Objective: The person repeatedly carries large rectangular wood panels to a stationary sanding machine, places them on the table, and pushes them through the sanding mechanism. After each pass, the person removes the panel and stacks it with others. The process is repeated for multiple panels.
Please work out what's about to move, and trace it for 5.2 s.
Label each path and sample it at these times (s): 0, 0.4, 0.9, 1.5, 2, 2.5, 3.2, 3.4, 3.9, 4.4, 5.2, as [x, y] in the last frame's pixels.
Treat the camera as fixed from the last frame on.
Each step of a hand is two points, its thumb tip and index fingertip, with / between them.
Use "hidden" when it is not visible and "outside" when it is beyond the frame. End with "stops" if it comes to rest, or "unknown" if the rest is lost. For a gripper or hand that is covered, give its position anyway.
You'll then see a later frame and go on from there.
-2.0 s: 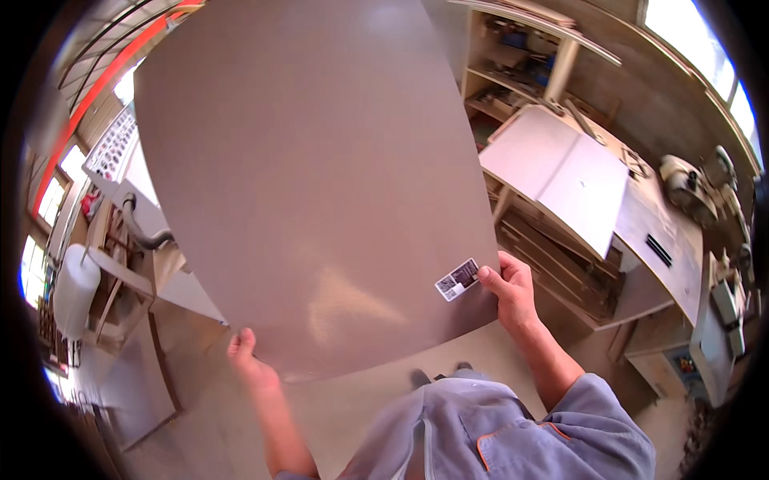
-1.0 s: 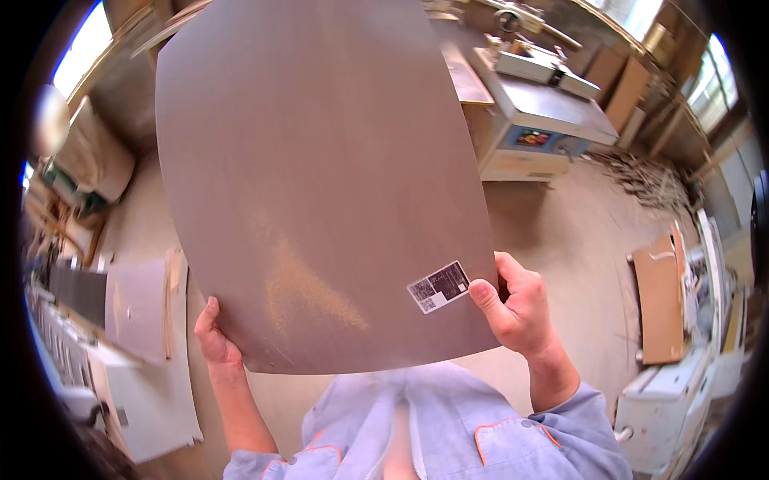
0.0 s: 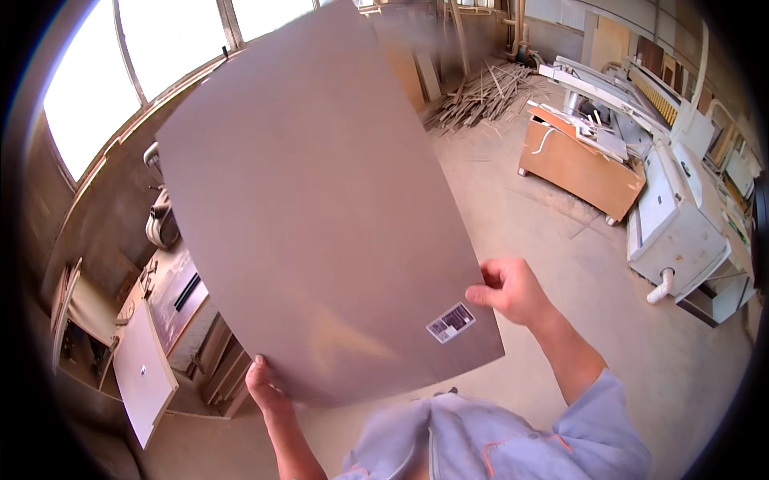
large gray-brown wood panel with corner label: [322, 216] [380, 158] [422, 129] [393, 161] [379, 159] [382, 145] [369, 142] [367, 143] [366, 138] [361, 136] [349, 143]
left hand: [257, 359]/[267, 352] [298, 258]/[301, 266] [340, 143]/[331, 150] [339, 181]/[339, 195] [352, 195]/[360, 203] [391, 193]/[402, 197] [379, 181]/[391, 185] [377, 181]/[388, 183] [349, 144]/[337, 151] [331, 142]/[317, 149] [323, 146]/[308, 155]
right hand: [469, 293]/[466, 280] [469, 249]/[472, 241] [495, 161]/[483, 161] [435, 152]/[431, 158] [402, 138]/[401, 145] [395, 116]/[391, 116] [368, 120]/[356, 117] [365, 120]/[353, 118] [365, 122]/[351, 119] [362, 124]/[348, 123] [357, 129]/[342, 127]

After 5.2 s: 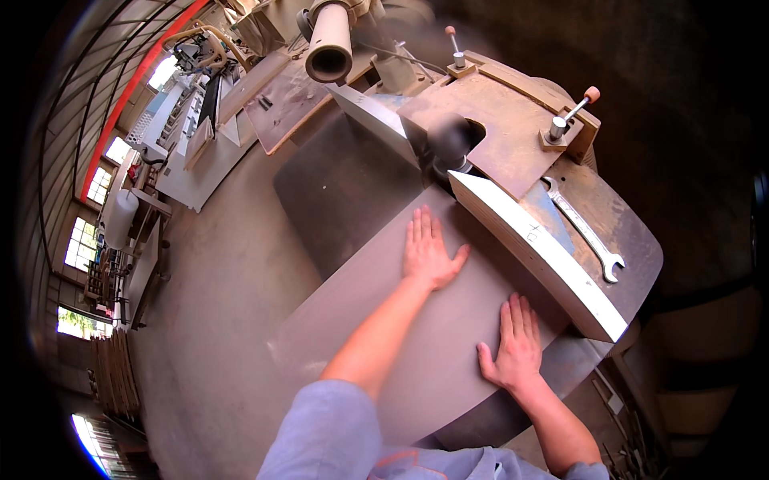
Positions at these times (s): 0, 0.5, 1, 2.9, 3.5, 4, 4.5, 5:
large gray-brown wood panel with corner label: [418, 318] [408, 299] hidden [360, 229] [350, 209] [329, 218] [313, 208] [251, 204]
left hand: [465, 248]/[431, 213] [449, 232]/[417, 200] unknown
right hand: [486, 348]/[510, 305] [470, 328]/[492, 288] unknown

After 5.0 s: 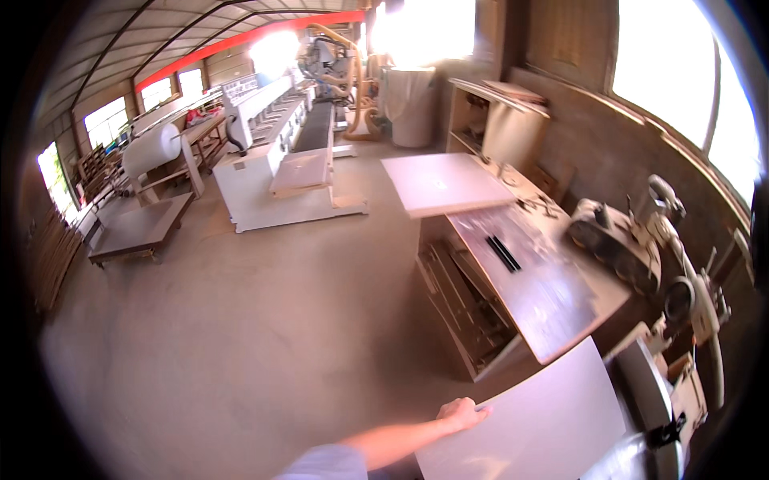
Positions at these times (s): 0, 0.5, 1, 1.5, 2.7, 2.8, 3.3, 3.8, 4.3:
large gray-brown wood panel with corner label: [535, 432] [485, 298] [437, 223] [449, 205] [447, 194] [449, 201] [464, 190] stops
left hand: [492, 408]/[469, 414] [378, 302]/[384, 304] [357, 233]/[358, 234] [380, 199]/[381, 200] [401, 216]/[390, 227] [386, 214]/[376, 224] [288, 227]/[286, 234] [269, 209]/[264, 215] [274, 201]/[270, 207]
right hand: outside [524, 380]/[515, 375] [479, 267]/[477, 271] [465, 246]/[463, 253] [451, 247]/[450, 254] [458, 256]/[456, 263] [375, 254]/[374, 258] [336, 197]/[339, 198] [331, 200]/[333, 203]

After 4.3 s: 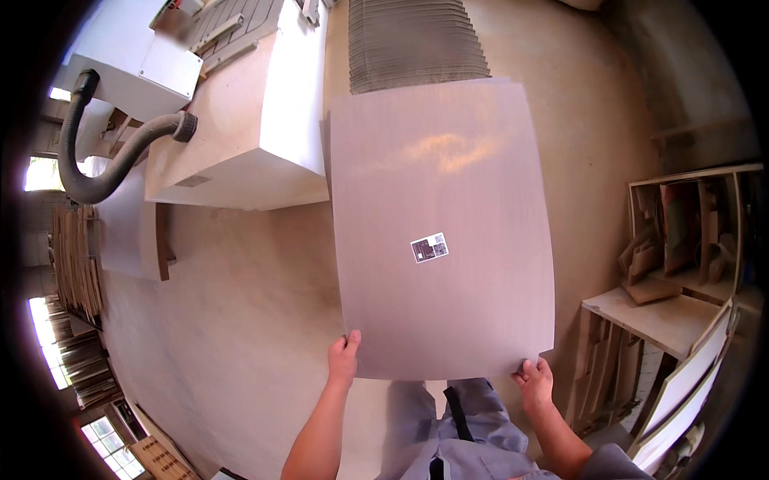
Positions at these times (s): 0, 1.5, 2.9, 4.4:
large gray-brown wood panel with center label: [440, 234] outside hidden hidden
left hand: [356, 332]/[353, 350] outside outside outside

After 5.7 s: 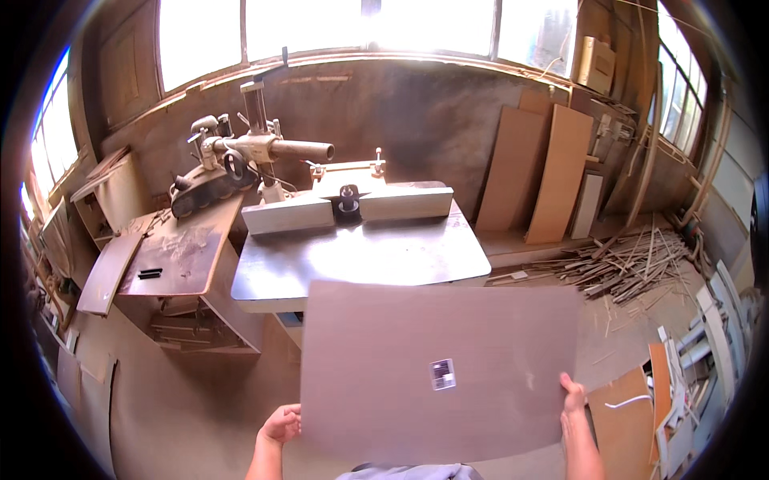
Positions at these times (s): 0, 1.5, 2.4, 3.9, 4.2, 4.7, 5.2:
large gray-brown wood panel with center label: [439, 366] [429, 309] [425, 308] [414, 285] [415, 284] [416, 272] [409, 267]
left hand: [293, 407]/[308, 407] [447, 418]/[452, 421] [383, 380]/[382, 386] [427, 369]/[426, 374] [423, 368]/[413, 389] [397, 244]/[371, 244] [382, 243]/[356, 242]
right hand: [563, 373]/[555, 382] [450, 260]/[438, 245] [447, 263]/[434, 247] [441, 248]/[430, 235] [440, 247]/[428, 232] [442, 246]/[429, 231] [435, 250]/[421, 235]

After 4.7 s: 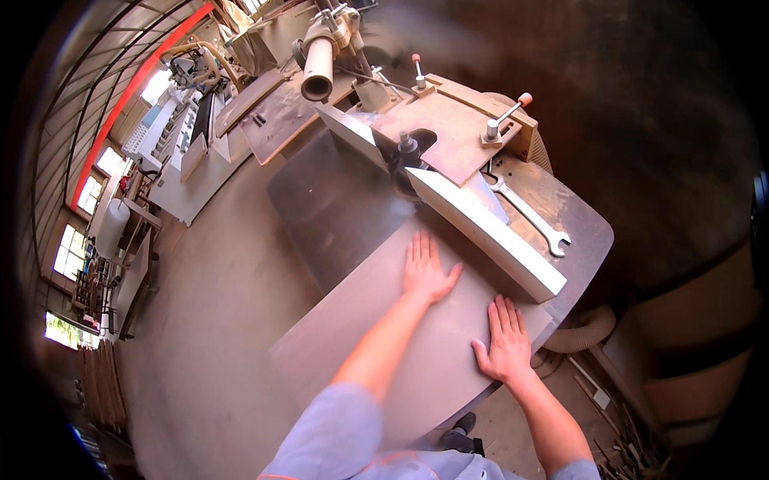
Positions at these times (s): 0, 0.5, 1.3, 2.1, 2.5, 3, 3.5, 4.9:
large gray-brown wood panel with center label: [406, 330] [408, 316] [389, 292] [376, 277] [360, 253] [347, 242] [336, 221] [305, 215]
left hand: [457, 269]/[428, 239] [446, 248]/[417, 219] [429, 229]/[402, 204] [408, 208]/[384, 185] unknown
right hand: [479, 342]/[497, 305] [465, 335]/[483, 296] [446, 312]/[462, 274] unknown

